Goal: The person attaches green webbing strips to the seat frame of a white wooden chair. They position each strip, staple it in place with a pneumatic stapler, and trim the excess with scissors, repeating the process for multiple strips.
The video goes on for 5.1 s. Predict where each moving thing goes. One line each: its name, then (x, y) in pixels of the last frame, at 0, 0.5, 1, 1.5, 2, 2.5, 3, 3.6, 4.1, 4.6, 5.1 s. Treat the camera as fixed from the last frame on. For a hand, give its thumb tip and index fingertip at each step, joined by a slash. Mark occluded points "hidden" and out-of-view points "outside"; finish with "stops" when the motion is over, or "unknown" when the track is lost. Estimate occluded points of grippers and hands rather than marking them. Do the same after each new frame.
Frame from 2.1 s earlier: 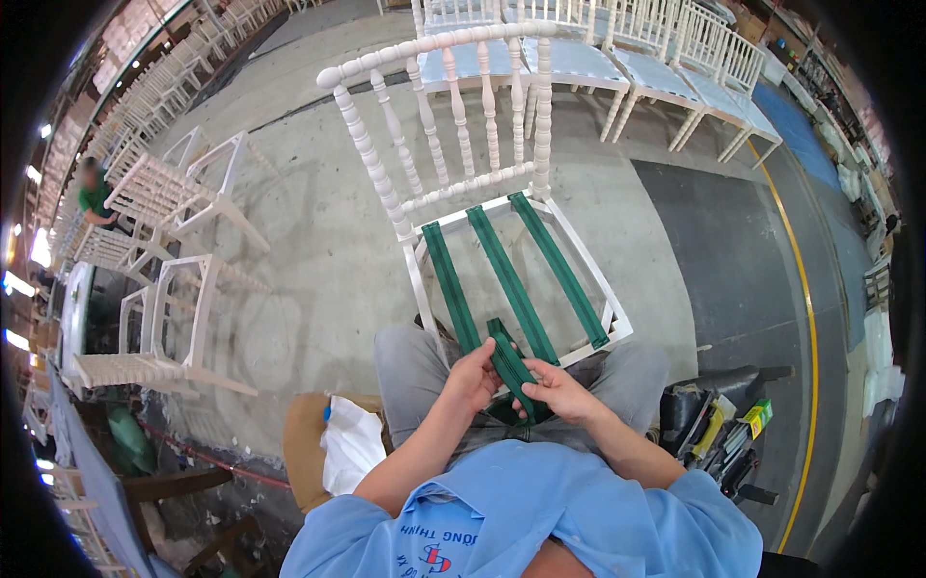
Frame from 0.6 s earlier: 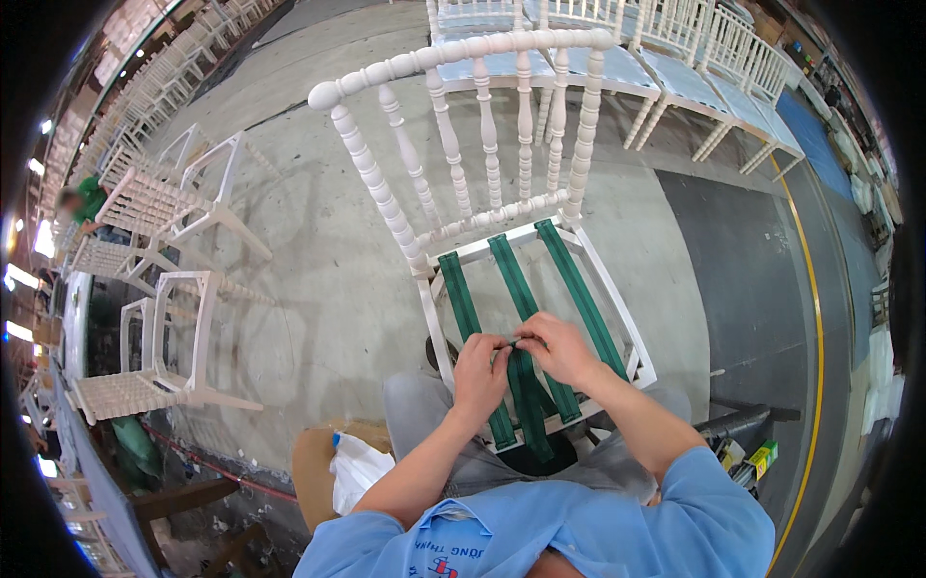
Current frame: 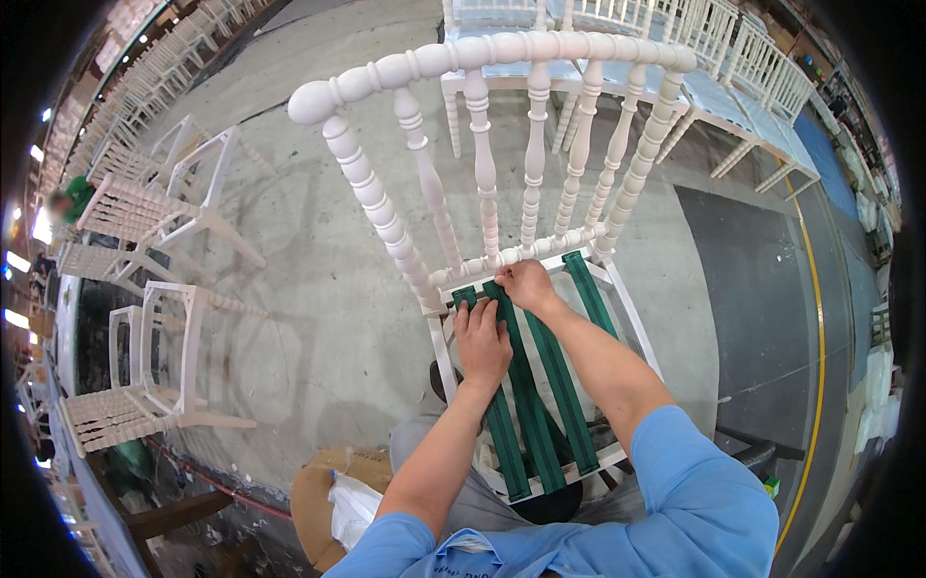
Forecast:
yellow pneumatic stapler: (729, 505) (729, 505) (729, 505) (730, 502) (706, 405) (526, 310) (524, 307) (513, 306) (516, 309) (544, 311) (774, 482)
left hand: (501, 323)/(494, 299) (514, 311)/(504, 278) (501, 313)/(491, 277) (506, 311)/(495, 274) (507, 318)/(495, 280) (505, 321)/(495, 282) (503, 316)/(496, 284) (498, 313)/(492, 291) (498, 312)/(489, 294) (508, 307)/(485, 294) (479, 268)/(494, 271)
right hand: (497, 276)/(499, 278) (517, 280)/(520, 270) (731, 515)/(732, 518) (717, 509)/(724, 503) (698, 388)/(698, 367) (506, 291)/(516, 299) (504, 291)/(515, 299) (494, 295)/(506, 304) (497, 296)/(507, 303) (529, 292)/(534, 296) (777, 465)/(776, 457)

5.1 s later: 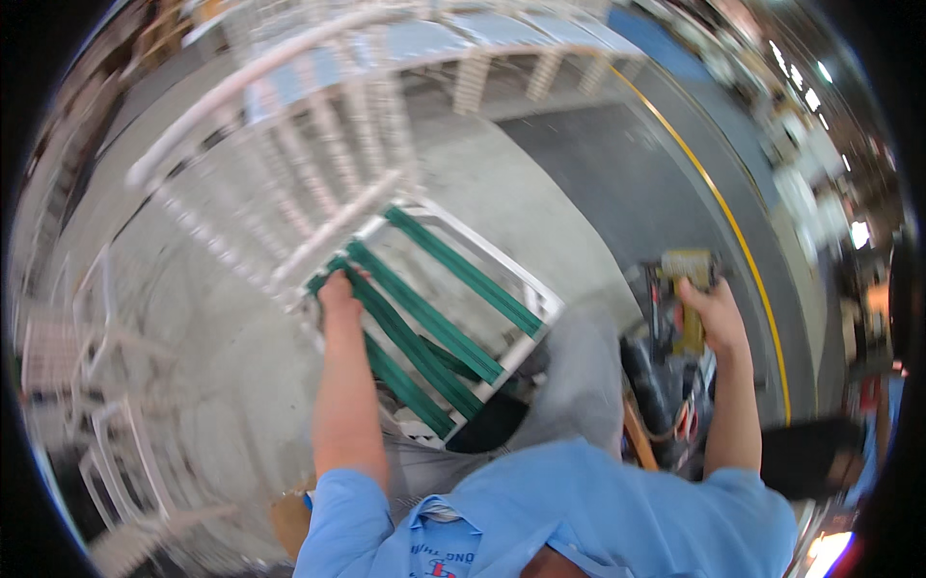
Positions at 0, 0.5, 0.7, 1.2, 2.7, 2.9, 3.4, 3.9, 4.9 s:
white wooden chair frame: (352, 243) (376, 239) (376, 239) (376, 239) (366, 239) (359, 239) (363, 237) (362, 251) (362, 251)
green webbing strip: (405, 340) (413, 346) (420, 330) (407, 326) (400, 316) (395, 317) (392, 312) (397, 332) (401, 342)
yellow pneumatic stapler: (684, 293) (681, 365) (693, 360) hidden (686, 385) stops
left hand: (337, 262)/(350, 259) (463, 394)/(479, 398) (478, 384)/(494, 388) (466, 379)/(481, 376) (472, 387)/(452, 352) (470, 389)/(449, 354) (469, 391)/(450, 358) (455, 412)/(466, 415) (444, 394)/(455, 383)
right hand: (679, 279)/(679, 277) (685, 336)/(678, 344) (693, 338)/(691, 348) (662, 325)/(664, 314) (472, 383)/(473, 381) (470, 376)/(461, 406) (457, 343)/(436, 353) (456, 348)/(439, 359) (466, 353)/(453, 367)

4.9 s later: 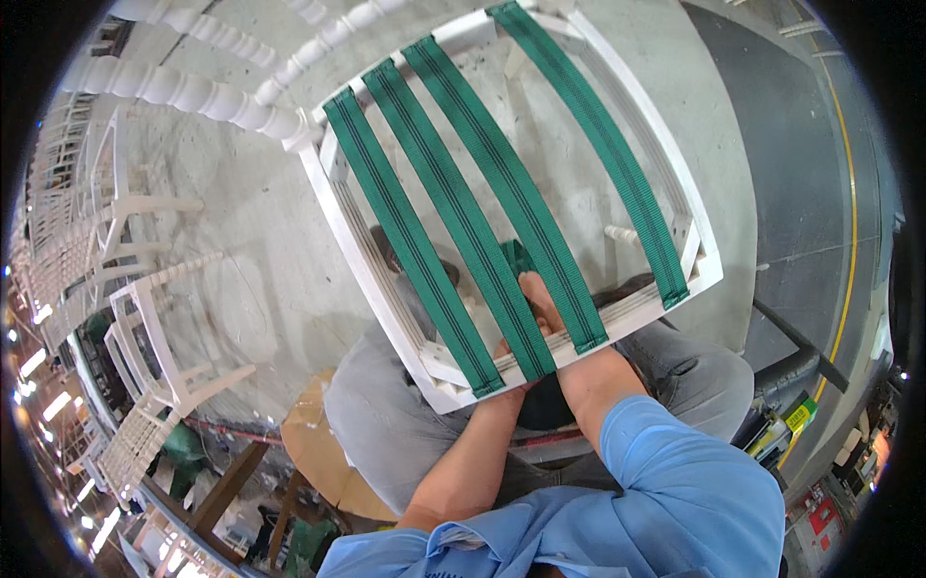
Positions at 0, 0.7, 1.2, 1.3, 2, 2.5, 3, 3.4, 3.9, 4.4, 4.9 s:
green webbing strip: (466, 217) (450, 195) (473, 186) (478, 190) (498, 183) (496, 189) (500, 184) (472, 177) (465, 241) (472, 223) (469, 222)
yellow pneumatic stapler: (758, 431) (758, 431) (756, 442) (761, 445) (614, 413) (597, 398) (588, 401) (647, 421) (617, 395) (600, 375) (578, 383)
left hand: (507, 318)/(527, 306) (502, 281)/(518, 280) (515, 281)/(526, 277) (516, 284)/(526, 286) (526, 281)/(539, 285) (527, 285)/(536, 284) (525, 280)/(544, 276) (547, 337)/(538, 320) (511, 328)/(531, 327) (514, 305)/(532, 309) (510, 303)/(530, 303)
right hand: (554, 258)/(531, 272) (751, 391)/(740, 385) (751, 429)/(755, 427) (755, 434)/(761, 430) (581, 406)/(595, 386) (556, 395)/(580, 381) (548, 407)/(572, 391) (623, 422)/(628, 411) (582, 403)/(592, 386) (558, 387)/(580, 372) (537, 399)/(562, 379)

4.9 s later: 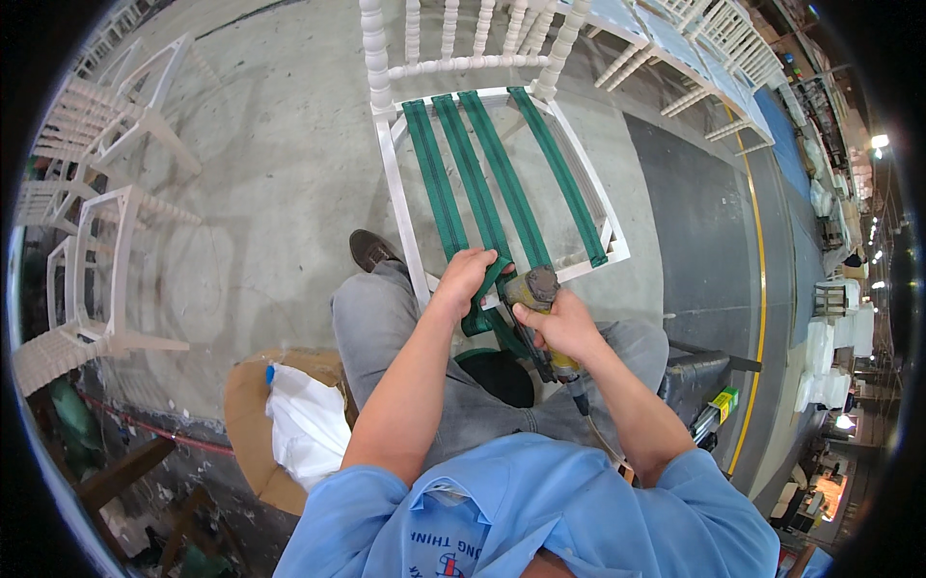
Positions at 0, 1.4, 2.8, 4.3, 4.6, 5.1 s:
green webbing strip: (477, 195) (468, 189) (478, 198) (450, 206) stops
green webbing strip: hidden hidden hidden (580, 284) (555, 294) (687, 228)
yellow pneumatic stapler: (537, 316) (691, 406) stops
red-handled scissors: hidden (663, 478) (557, 303) (674, 460) (679, 457) (690, 456)
left hand: (494, 250)/(503, 258) (504, 293)/(500, 286) (502, 274)/(510, 270) (574, 297)/(566, 280) (564, 319)/(549, 307) (697, 226)/(693, 203)
right hand: (515, 306)/(527, 307) (666, 475)/(672, 478) (566, 312)/(551, 293) (660, 462)/(675, 456) (672, 456)/(686, 449) (677, 342)/(687, 316)

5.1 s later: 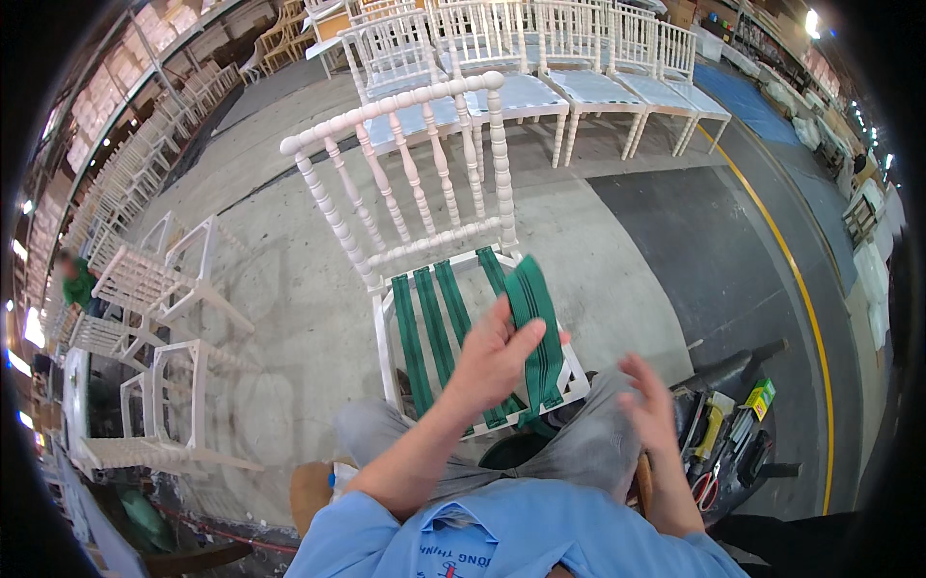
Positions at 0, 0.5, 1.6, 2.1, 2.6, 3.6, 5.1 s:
green webbing strip: (535, 325) (508, 393) (518, 389) (513, 368) (496, 333) (492, 342) (501, 344)
yellow pneumatic stapler: (712, 425) (712, 425) (712, 425) (712, 425) (712, 425) (712, 425) (496, 266)
left hand: (539, 321)/(542, 301) (497, 380)/(503, 379) (508, 380)/(503, 371) (500, 345)/(494, 339) (472, 337)/(465, 324) (473, 286)/(466, 261) (479, 284)/(473, 258)
right hand: (622, 394)/(628, 369) (540, 423)/(534, 412) (526, 373)/(522, 363) (512, 337)/(510, 334) (474, 254)/(474, 255) (646, 330)/(646, 328) (478, 257)/(485, 265)

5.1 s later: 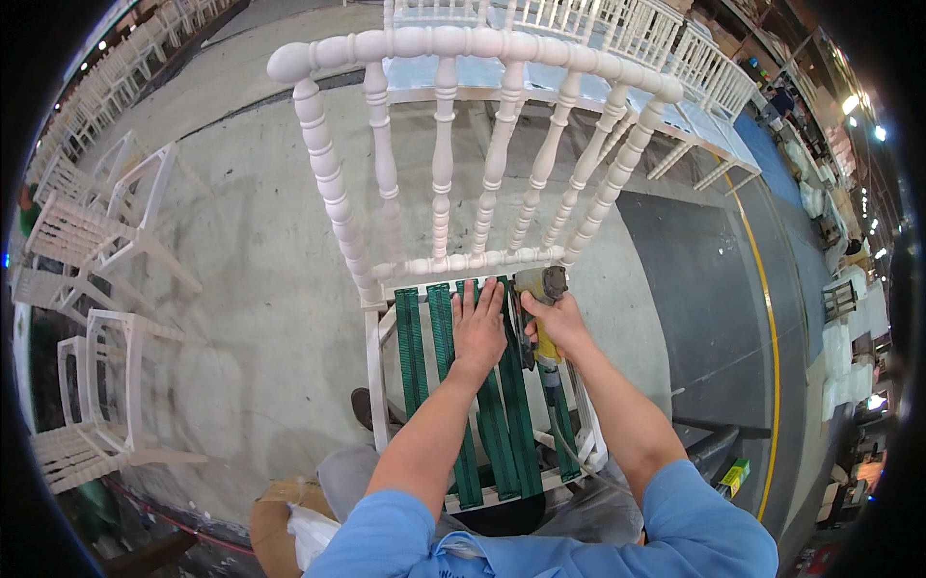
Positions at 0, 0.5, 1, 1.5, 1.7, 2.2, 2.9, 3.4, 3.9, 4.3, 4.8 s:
green webbing strip: (515, 397) (514, 395) (513, 396) (513, 397) (511, 396) (515, 390) (501, 380) (501, 390) (493, 384) (490, 384) (512, 370)
yellow pneumatic stapler: (538, 309) (525, 303) (518, 303) (512, 306) (511, 305) (530, 302) (768, 492) (711, 504) (703, 535) stops
left hand: (500, 315)/(498, 281) (495, 317)/(497, 282) (494, 314)/(492, 286) (493, 318)/(490, 289) (491, 317)/(490, 288) (496, 314)/(483, 287) (487, 277)/(497, 278) (517, 465)/(526, 471) (512, 457)/(522, 457) (508, 431)/(519, 429) (540, 463)/(546, 464)
right hand: (519, 292)/(521, 301) (506, 289)/(512, 297) (502, 290)/(507, 301) (500, 292)/(505, 301) (498, 292)/(504, 301) (516, 288)/(519, 296) (758, 466)/(750, 466) (707, 467)/(693, 470) (710, 474)/(716, 466) (639, 476)/(637, 461) (521, 450)/(519, 451)

